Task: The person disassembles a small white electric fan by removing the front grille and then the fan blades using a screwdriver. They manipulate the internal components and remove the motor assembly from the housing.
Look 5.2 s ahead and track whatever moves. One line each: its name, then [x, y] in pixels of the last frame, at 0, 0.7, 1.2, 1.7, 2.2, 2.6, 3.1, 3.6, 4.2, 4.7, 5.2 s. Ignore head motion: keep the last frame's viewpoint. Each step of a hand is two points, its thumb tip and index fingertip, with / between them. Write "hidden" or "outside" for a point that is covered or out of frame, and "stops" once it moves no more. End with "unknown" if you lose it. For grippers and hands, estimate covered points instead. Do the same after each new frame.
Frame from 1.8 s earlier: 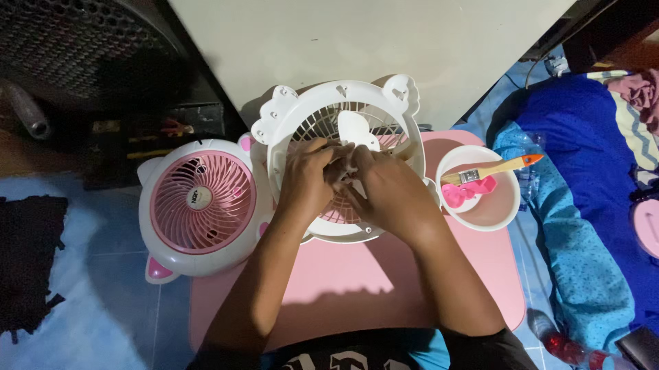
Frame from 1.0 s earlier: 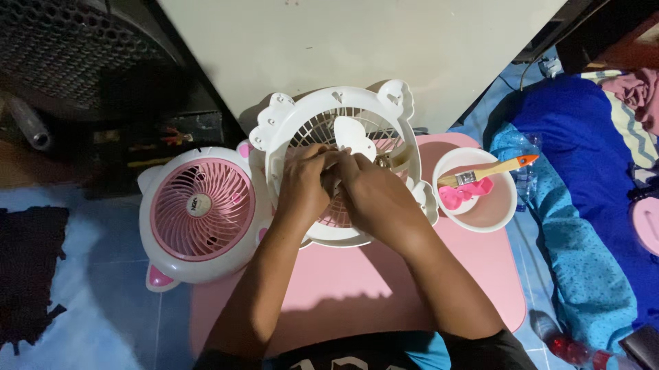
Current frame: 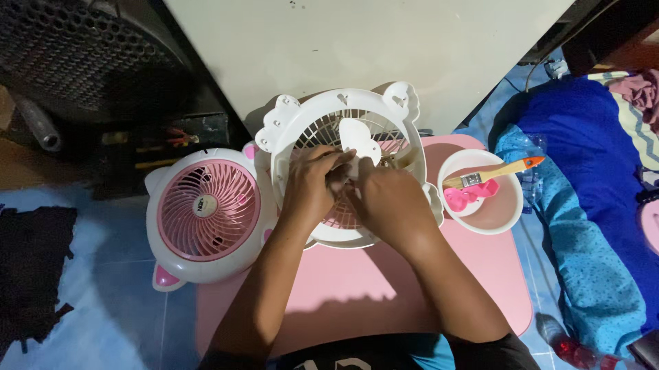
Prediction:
left hand: [338, 177]/[351, 153] [340, 174]/[350, 156] [341, 173]/[353, 155] [336, 174]/[349, 156] [303, 163]/[311, 137] [312, 199]/[297, 157] [325, 200]/[309, 143] [321, 205]/[306, 142] [322, 202]/[325, 147] [332, 200]/[327, 147] [325, 202]/[325, 144]
right hand: [349, 192]/[367, 179] [355, 185]/[371, 190] [353, 194]/[339, 180] [353, 185]/[359, 177] [350, 184]/[363, 179] [351, 182]/[362, 178] [353, 185]/[355, 177] [350, 176]/[358, 169] [344, 176]/[353, 165] [353, 200]/[341, 169] [359, 194]/[363, 183]

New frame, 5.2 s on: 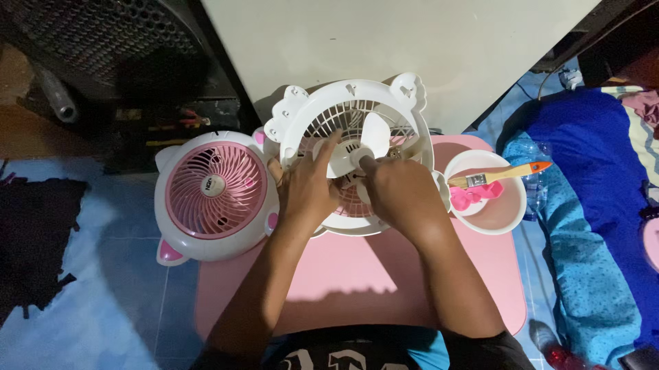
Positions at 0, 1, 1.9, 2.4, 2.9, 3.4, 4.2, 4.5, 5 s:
small red-handled screwdriver: hidden hidden hidden hidden [394, 159] [387, 147] [361, 150] [357, 149] [368, 162]
left hand: [330, 190]/[336, 133] [331, 191]/[320, 145] [326, 191]/[322, 141] [347, 193]/[321, 129] [349, 192]/[318, 124] [354, 185]/[315, 126] [356, 166]/[325, 173] [354, 163]/[338, 158] [362, 182]/[329, 136]
right hand: [365, 184]/[370, 174] [362, 181]/[361, 177] [360, 186]/[373, 174] [372, 177]/[372, 173] [402, 167]/[393, 156] [392, 161]/[387, 138] [372, 176]/[363, 150] [371, 169]/[362, 145] [381, 182]/[370, 156]

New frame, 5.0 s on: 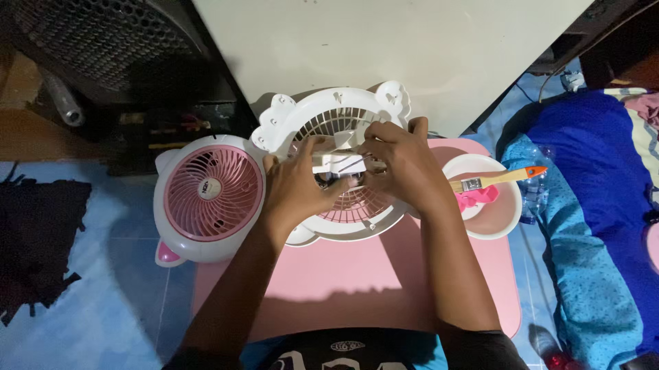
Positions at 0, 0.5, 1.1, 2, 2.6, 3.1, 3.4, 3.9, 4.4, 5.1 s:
white fan blade and motor assembly: [344, 160] [342, 159] [341, 161] [341, 162] [344, 164] [346, 165] [345, 162] [355, 167] [360, 172] [361, 178]
small red-handled screwdriver: [360, 161] [363, 170] [362, 171] [364, 172] [369, 175] [365, 150] [359, 154] [374, 155] [392, 151] [379, 148]
left hand: [355, 181]/[323, 137] [341, 184]/[322, 141] [339, 187]/[325, 150] [328, 177]/[326, 148] [312, 176]/[335, 155] [312, 181]/[335, 161] [315, 180]/[334, 162] [322, 188]/[345, 166] [319, 179]/[344, 161] [318, 187]/[344, 169]
right hand: [374, 182]/[363, 155] [367, 185]/[357, 158] [365, 181]/[358, 159] [363, 182]/[354, 150] [368, 177]/[353, 150] [367, 153]/[359, 142] [355, 160]/[346, 147] [370, 160]/[349, 140] [398, 156]/[376, 131] [387, 126]/[382, 128]

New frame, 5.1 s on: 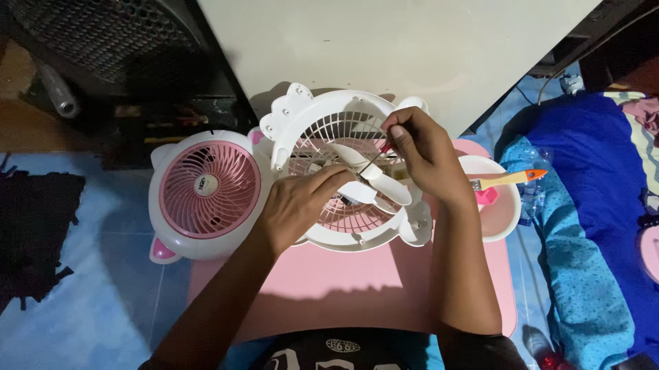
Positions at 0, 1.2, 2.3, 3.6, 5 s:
left hand: [319, 188]/[346, 171] [318, 184]/[348, 170] [308, 177]/[328, 151] [338, 165]/[327, 156] [320, 184]/[321, 156]
right hand: [392, 128]/[387, 130] [402, 135]/[389, 140] [377, 139]/[383, 156] [378, 158]/[384, 161] [375, 151]/[382, 149]

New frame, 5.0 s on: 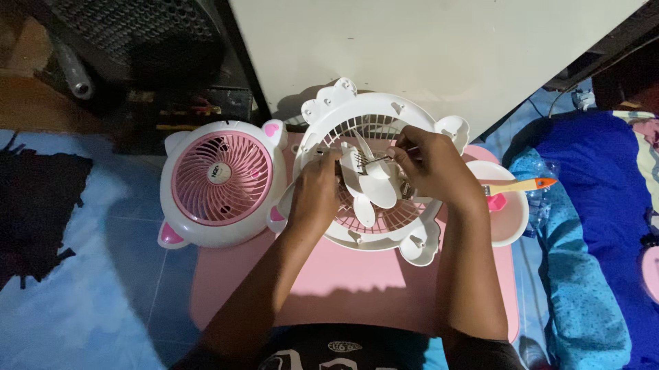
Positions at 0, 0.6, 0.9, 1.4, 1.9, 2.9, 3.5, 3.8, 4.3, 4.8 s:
right hand: [392, 152]/[398, 151] [403, 132]/[405, 149] [401, 150]/[405, 155] [400, 149]/[403, 150] [398, 148]/[400, 150] [396, 140]/[400, 153] [394, 147]/[397, 152] [394, 149]/[396, 151] [395, 151]/[398, 153] [398, 146]/[400, 158]

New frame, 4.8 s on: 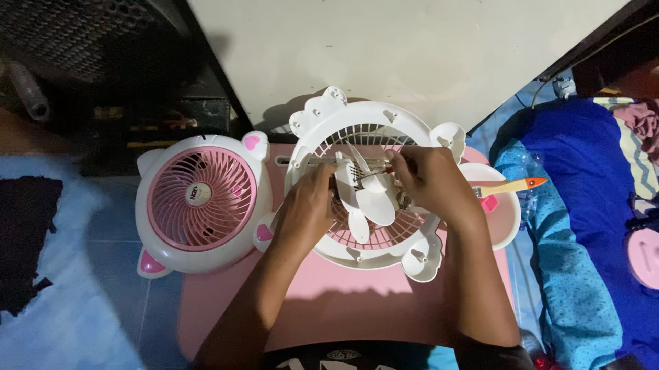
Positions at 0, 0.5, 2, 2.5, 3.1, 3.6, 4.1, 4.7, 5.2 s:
left hand: [328, 195]/[331, 172] [330, 195]/[333, 170] [331, 193]/[336, 173] [328, 193]/[335, 172] [325, 197]/[334, 169] [327, 191]/[331, 168] [321, 199]/[331, 167] [333, 207]/[351, 166] [325, 200]/[352, 167]
right hand: [392, 157]/[394, 168] [395, 173]/[391, 165] [387, 167]/[398, 163] [394, 176]/[388, 163] [390, 177]/[389, 168] [393, 181]/[390, 171] [393, 160]/[395, 160] [389, 166]/[392, 163] [391, 166]/[396, 164]

